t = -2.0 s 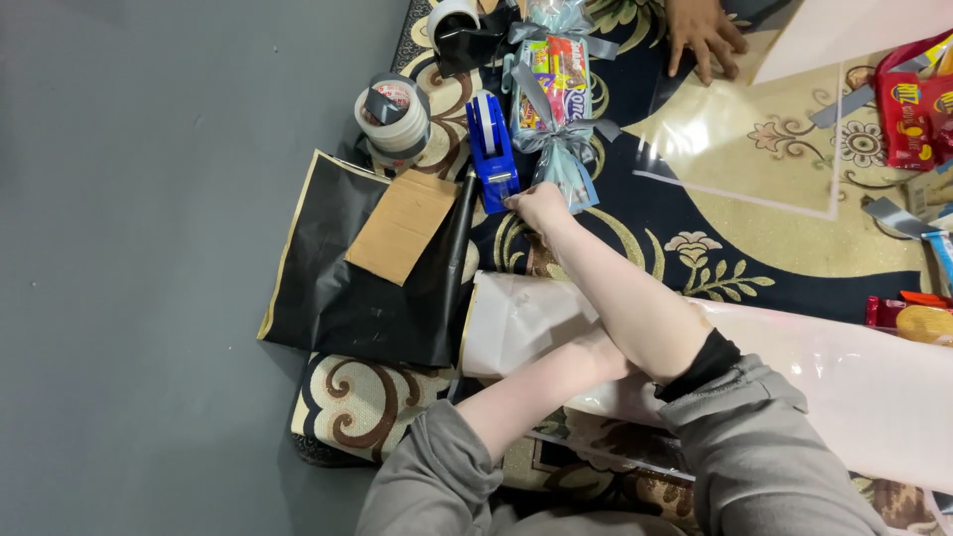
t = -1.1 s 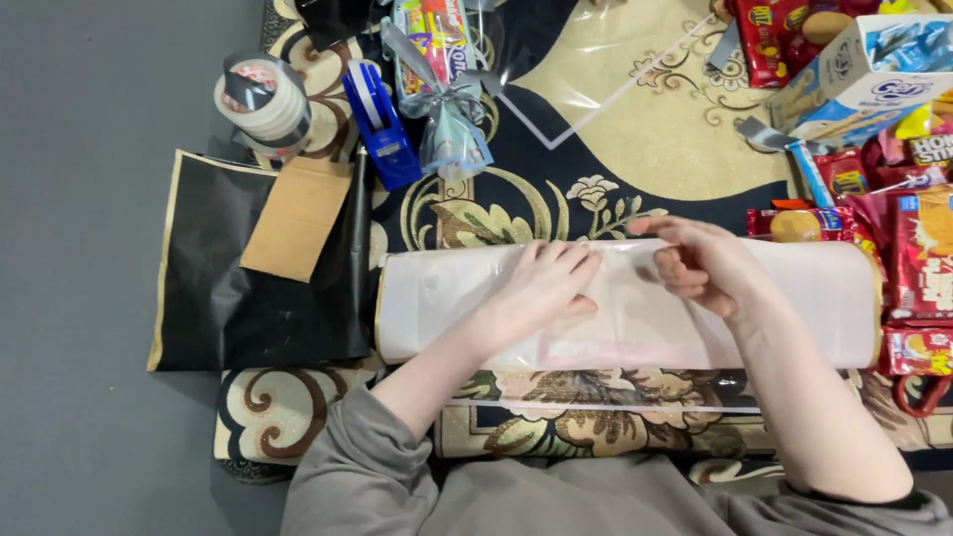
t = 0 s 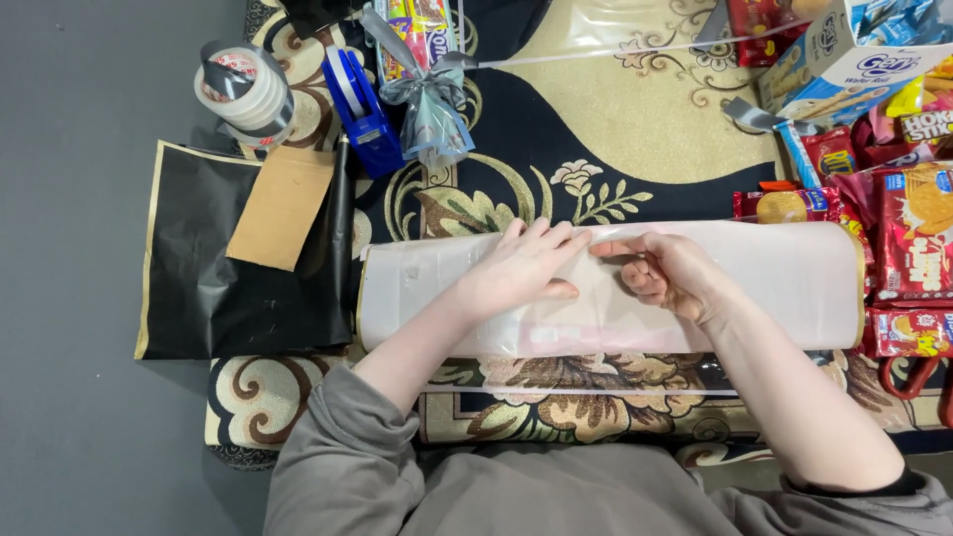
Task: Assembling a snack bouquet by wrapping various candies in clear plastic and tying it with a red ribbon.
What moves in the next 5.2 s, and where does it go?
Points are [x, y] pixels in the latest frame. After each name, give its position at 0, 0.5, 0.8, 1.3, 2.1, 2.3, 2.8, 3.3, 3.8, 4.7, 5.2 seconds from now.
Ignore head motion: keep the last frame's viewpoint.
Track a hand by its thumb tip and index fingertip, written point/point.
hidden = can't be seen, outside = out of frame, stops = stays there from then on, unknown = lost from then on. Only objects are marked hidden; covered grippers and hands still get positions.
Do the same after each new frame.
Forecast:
piece of clear tape: hidden hidden hidden hidden hidden hidden hidden hidden hidden [386, 173] [567, 170]
left hand: [576, 295]/[588, 235] [578, 297]/[587, 236] [577, 298]/[584, 235] [601, 285]/[608, 250] [596, 263]/[603, 254] [507, 222]/[512, 223] [402, 171]/[410, 164] [361, 130]/[363, 132] [362, 135]/[365, 135] [377, 164]/[383, 169] [558, 178]/[562, 176]
right hand: [632, 245]/[595, 250] [630, 267]/[603, 268] [618, 279]/[599, 265] [711, 234]/[708, 231] [703, 249]/[681, 244] [691, 250]/[680, 242] [688, 252]/[673, 244] [488, 159]/[485, 150] [390, 140]/[391, 124] [425, 134]/[422, 125] [579, 172]/[575, 163]

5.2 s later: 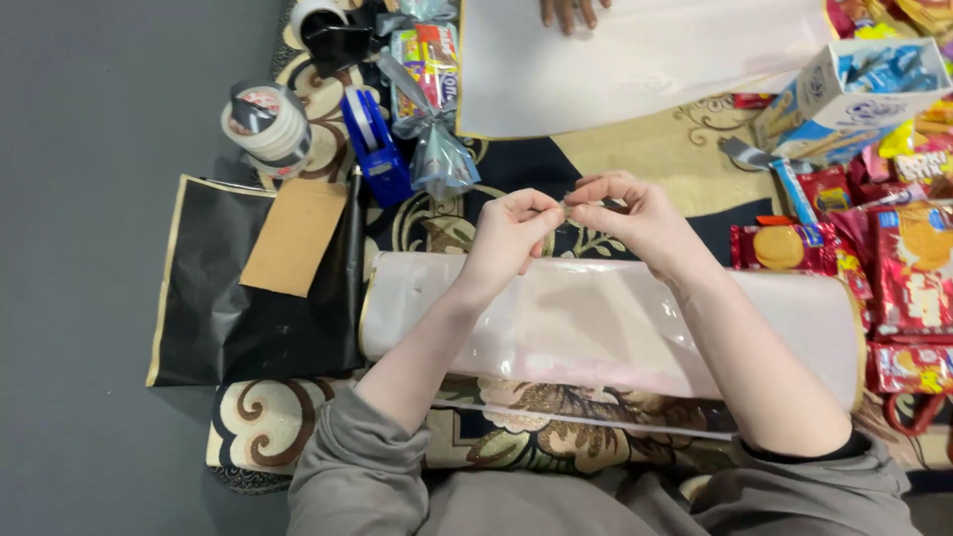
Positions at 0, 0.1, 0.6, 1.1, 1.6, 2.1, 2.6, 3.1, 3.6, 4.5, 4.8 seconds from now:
snack bundle wrapped in pale pink paper and clear plastic: [608, 325] [608, 325] [600, 320] [603, 324] [606, 325] [605, 325] [607, 326] [583, 320] stops
piece of clear tape: [564, 205] [603, 227] [730, 245] [703, 263] [675, 280] [669, 280] hidden hidden hidden hidden hidden
piece of clear tape: hidden hidden hidden hidden hidden hidden hidden hidden hidden [393, 173] [550, 186]
left hand: [556, 213]/[560, 211] [594, 228]/[598, 225] [656, 326]/[657, 278] [658, 331]/[663, 277] [659, 332]/[664, 277] [656, 332]/[673, 287] [656, 331]/[673, 290] [384, 193]/[358, 156] [392, 188]/[370, 170] [390, 185]/[370, 168] [406, 188]/[401, 177]
right hand: [576, 208]/[572, 199] [607, 223]/[609, 213] [731, 243]/[736, 229] [713, 260]/[707, 255] [681, 275]/[681, 278] [677, 277]/[678, 277] [671, 262]/[675, 261] [465, 182]/[467, 175] [378, 157]/[388, 156] [405, 179]/[406, 178] [552, 191]/[550, 175]

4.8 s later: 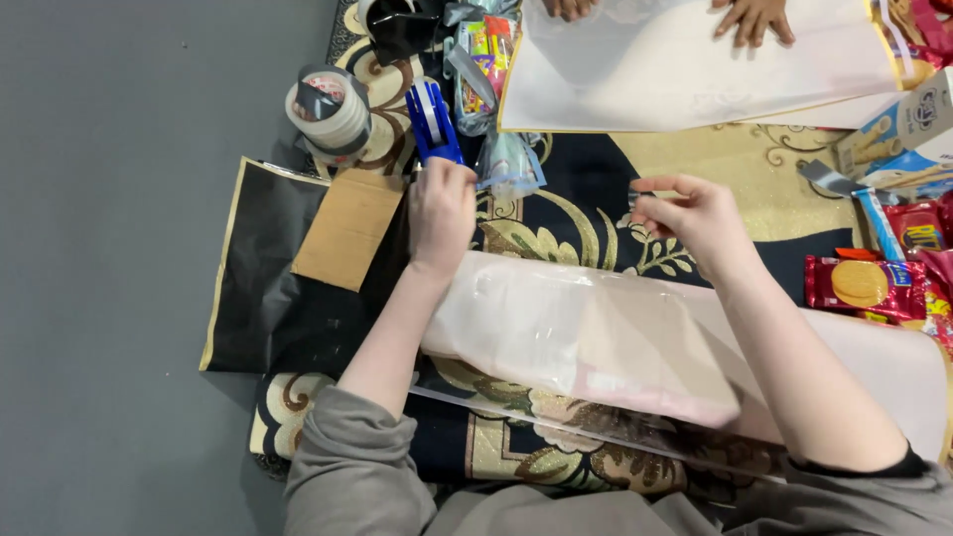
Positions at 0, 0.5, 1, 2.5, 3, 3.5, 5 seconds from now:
snack bundle wrapped in pale pink paper and clear plastic: [663, 350] [674, 355] [679, 358] [682, 293] [670, 285] [668, 282] [671, 273]
piece of clear tape: [633, 201] [612, 261] [614, 283] hidden hidden hidden hidden
left hand: [473, 189]/[471, 177] [570, 248]/[575, 253] [596, 274]/[592, 269] [616, 347]/[616, 343] [612, 334]/[610, 329] [615, 329]/[612, 326] [602, 326]/[596, 336]
right hand: [636, 206]/[634, 189] [604, 288]/[617, 252] [598, 301]/[612, 266] [719, 351]/[718, 344] [704, 345]/[703, 339] [670, 335]/[675, 334] [450, 157]/[454, 159]

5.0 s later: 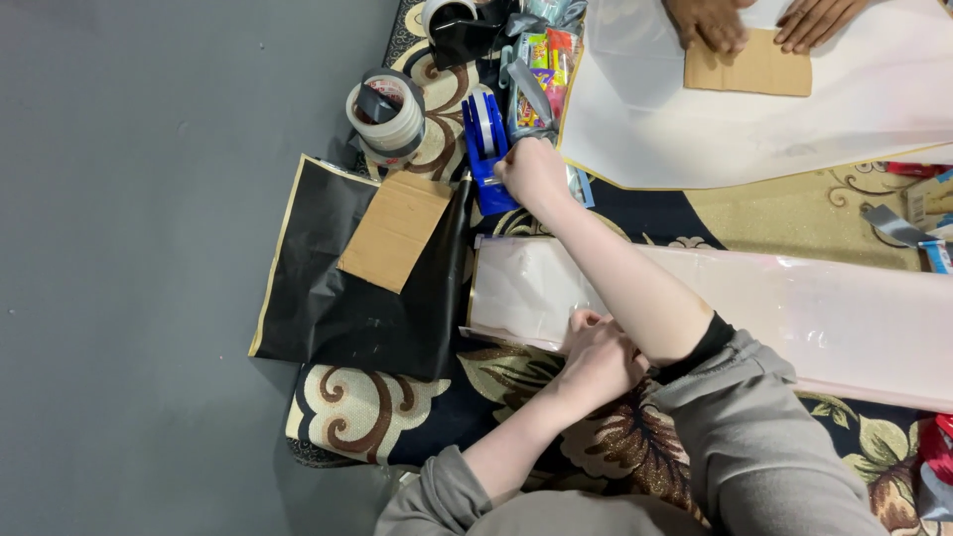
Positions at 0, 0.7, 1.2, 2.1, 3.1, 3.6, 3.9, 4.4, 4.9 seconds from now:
piece of clear tape: hidden [512, 206] [672, 359] [661, 359] hidden hidden hidden hidden hidden
piece of clear tape: hidden hidden hidden hidden hidden hidden hidden [504, 200] [675, 237]
left hand: [642, 355]/[635, 365] [646, 353]/[641, 348] [656, 356]/[655, 354] [652, 359]/[652, 354] [660, 357]/[653, 337] [637, 371]/[644, 344] [644, 363]/[646, 356] [644, 360]/[644, 338] [654, 358]/[657, 333]
right hand: [501, 168]/[504, 171] [521, 203]/[520, 200] [684, 359]/[679, 358] [675, 350]/[680, 352] [522, 180]/[522, 176] [500, 162]/[507, 158] [498, 180]/[501, 179] [505, 200]/[509, 201] [679, 242]/[674, 234]

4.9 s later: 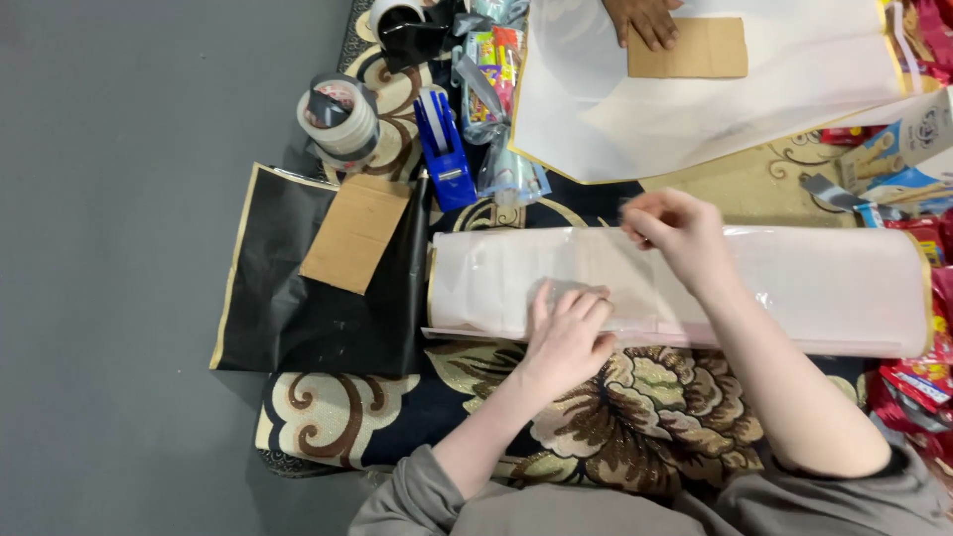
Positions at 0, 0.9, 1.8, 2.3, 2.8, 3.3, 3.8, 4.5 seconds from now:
piece of clear tape: [619, 217] [707, 345] [680, 338] hidden hidden hidden hidden hidden
piece of clear tape: hidden hidden hidden hidden hidden hidden [461, 183] [627, 167]
left hand: [611, 337]/[612, 312] [701, 333]/[695, 327] [669, 331]/[674, 320] [692, 339]/[684, 312] [646, 301]/[641, 274] [575, 297]/[575, 277] [642, 317]/[638, 297] [681, 338]/[676, 310]
right hand: [624, 222]/[619, 214] [722, 349]/[725, 337] [690, 338]/[706, 329] [650, 283]/[650, 275] [457, 161]/[466, 158] [452, 159]/[457, 156] [461, 186]/[465, 188] [628, 177]/[628, 172]

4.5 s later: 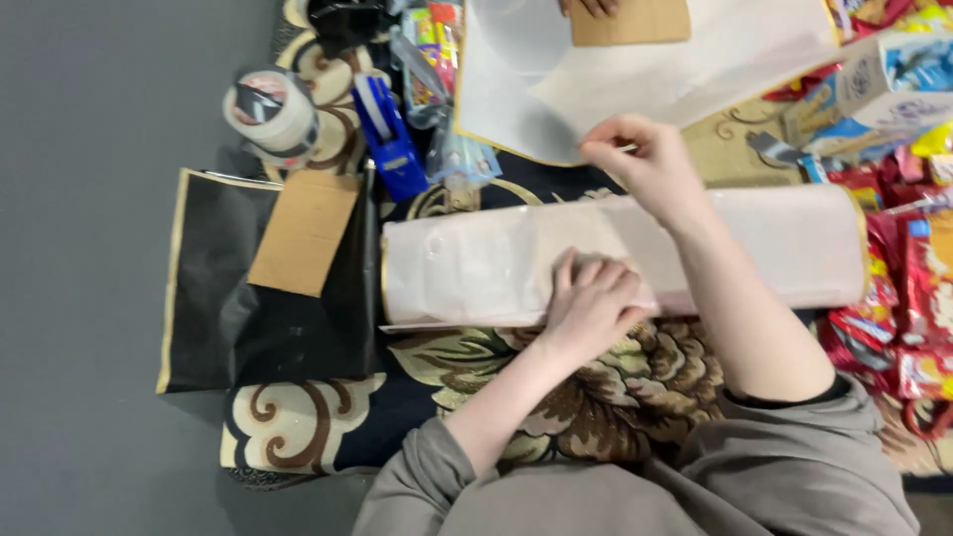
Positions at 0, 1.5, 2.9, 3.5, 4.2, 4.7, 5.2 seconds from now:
snack bundle wrapped in pale pink paper and clear plastic: [618, 258] [611, 262] [620, 257] [635, 244] [700, 249] [647, 287] [653, 289]
piece of clear tape: [575, 146] [690, 306] hidden hidden hidden hidden hidden
left hand: [642, 313]/[635, 286] [673, 303]/[670, 291] [586, 350]/[588, 345] [598, 300]/[565, 251] [644, 218]/[644, 153] [606, 256]/[600, 244] [569, 315]/[576, 298]
right hand: [576, 156]/[576, 151] [705, 311]/[708, 308] [593, 319]/[584, 277] [712, 251]/[695, 206] [789, 255]/[750, 237] [708, 297]/[685, 285] [694, 369]/[701, 355]

